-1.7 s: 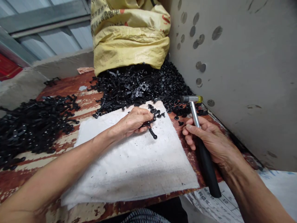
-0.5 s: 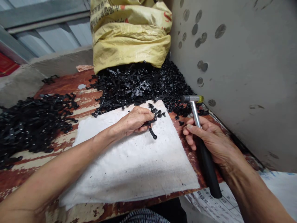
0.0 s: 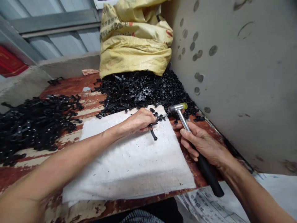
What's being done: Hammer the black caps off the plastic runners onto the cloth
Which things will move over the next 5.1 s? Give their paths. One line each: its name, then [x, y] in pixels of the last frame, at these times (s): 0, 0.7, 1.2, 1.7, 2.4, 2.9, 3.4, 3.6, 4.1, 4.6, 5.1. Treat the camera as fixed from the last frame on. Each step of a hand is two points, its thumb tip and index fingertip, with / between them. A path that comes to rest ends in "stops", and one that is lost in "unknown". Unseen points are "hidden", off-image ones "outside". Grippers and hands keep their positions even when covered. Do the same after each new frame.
mallet with yellow tip and black handle: [194, 146] [197, 134] [191, 137] [180, 132] [174, 133] [183, 144] [191, 148] [191, 147] [191, 147] [192, 147] [190, 141]
black plastic runner with caps: [151, 126] [149, 127] [149, 129] [157, 132] [140, 124] [139, 120] [146, 120] stops
left hand: [155, 121]/[152, 125] [155, 121]/[150, 127] [156, 122]/[150, 129] [155, 127]/[150, 121] [143, 125]/[141, 125] [141, 117]/[137, 117] [148, 118]/[144, 117] [149, 118]/[144, 116] [149, 118]/[145, 116] [149, 118]/[144, 115] [149, 117]/[146, 113]
right hand: [179, 129]/[178, 129] [187, 128]/[181, 104] [179, 126]/[173, 123] [165, 122]/[170, 125] [163, 121]/[165, 127] [170, 135]/[166, 135] [180, 131]/[182, 130] [180, 132]/[181, 129] [181, 132]/[181, 129] [182, 132]/[181, 130] [180, 133]/[170, 116]

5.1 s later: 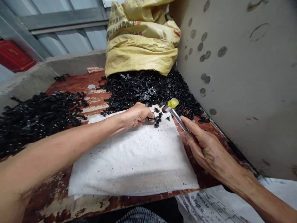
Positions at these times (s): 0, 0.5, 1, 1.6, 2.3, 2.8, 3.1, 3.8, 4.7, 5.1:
mallet with yellow tip and black handle: [195, 142] [198, 136] [192, 141] [204, 138] [205, 141] [205, 141] [205, 141] [194, 126] [195, 128] [180, 138]
black plastic runner with caps: [151, 118] [151, 119] [151, 121] [149, 123] [156, 121] [156, 121] [154, 121] [154, 120] [158, 128] [160, 135]
left hand: [154, 117]/[151, 113] [154, 118]/[151, 115] [154, 119]/[150, 117] [152, 120]/[150, 121] [158, 117]/[154, 119] [159, 118]/[155, 120] [156, 119]/[152, 119] [156, 118]/[153, 117] [163, 124]/[156, 127] [164, 134]/[153, 139]
right hand: [185, 134]/[175, 117] [189, 129]/[183, 106] [184, 133]/[174, 113] [195, 125]/[189, 114] [196, 125]/[192, 118] [196, 125]/[192, 118] [196, 124]/[192, 118] [184, 120]/[177, 102] [176, 118]/[175, 116] [168, 135]/[168, 136]

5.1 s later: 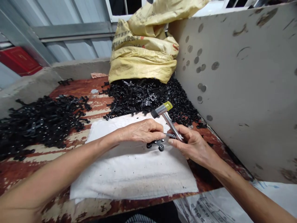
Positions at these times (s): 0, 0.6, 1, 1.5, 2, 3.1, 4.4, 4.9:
mallet with yellow tip and black handle: [181, 141] [181, 139] [192, 139] [194, 140] [194, 139] [188, 134] hidden hidden
black plastic runner with caps: [161, 139] [159, 133] [153, 122] [155, 120] [156, 121] [154, 121] hidden hidden
left hand: [165, 137]/[155, 142] [162, 130]/[162, 138] [156, 118]/[153, 123] [158, 118]/[153, 123] [158, 117]/[153, 123] [158, 119]/[151, 122] [103, 103]/[100, 105] [121, 109]/[117, 106]
right hand: [169, 139]/[169, 139] [171, 136]/[168, 134] [181, 127]/[183, 128] [183, 126]/[184, 126] [183, 126]/[184, 126] [177, 126]/[171, 111] unknown

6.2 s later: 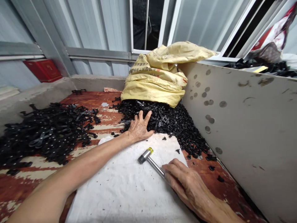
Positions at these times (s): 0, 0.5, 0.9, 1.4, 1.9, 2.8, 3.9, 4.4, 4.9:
mallet with yellow tip and black handle: [175, 185] [170, 182] [170, 182] [170, 182] [170, 182] [170, 183] [148, 189] stops
left hand: [151, 131]/[149, 112] [150, 122]/[149, 104] [151, 116]/[149, 104] [150, 117]/[147, 106] [151, 117]/[147, 106] [157, 177]/[167, 171] [130, 180]/[141, 181] [179, 141]/[180, 141] [179, 133]/[188, 129]
right hand: [169, 177]/[160, 175] [172, 159]/[165, 161] [170, 136]/[162, 133] [174, 117]/[175, 110] [176, 124]/[178, 116] [176, 123]/[178, 119] [151, 155]/[146, 149] [186, 150]/[196, 138] [190, 149]/[195, 139]

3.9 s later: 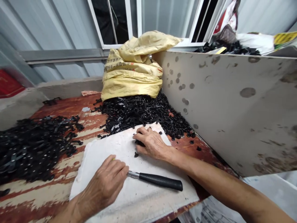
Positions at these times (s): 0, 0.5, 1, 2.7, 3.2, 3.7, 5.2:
handful of black caps: hidden hidden [178, 121] [175, 117] [154, 128] [149, 141] [149, 144]
left hand: [121, 173]/[131, 171] [161, 127]/[162, 127] [163, 120]/[169, 114] [176, 108]/[174, 109] unknown
right hand: [138, 146]/[133, 142] [170, 134]/[177, 121] [174, 132]/[177, 122] [171, 108]/[172, 106] [153, 113]/[153, 111] [155, 133]/[146, 129] [160, 115]/[161, 114]

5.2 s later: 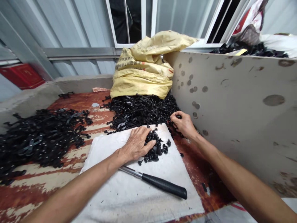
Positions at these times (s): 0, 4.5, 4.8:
bunch of black plastic runners: [132, 115] [141, 100] [142, 101]
left hand: [153, 140]/[153, 131] [146, 101]/[142, 101] [144, 103]/[142, 102]
right hand: [167, 116]/[168, 115] [131, 127]/[129, 129] [141, 127]/[139, 124]

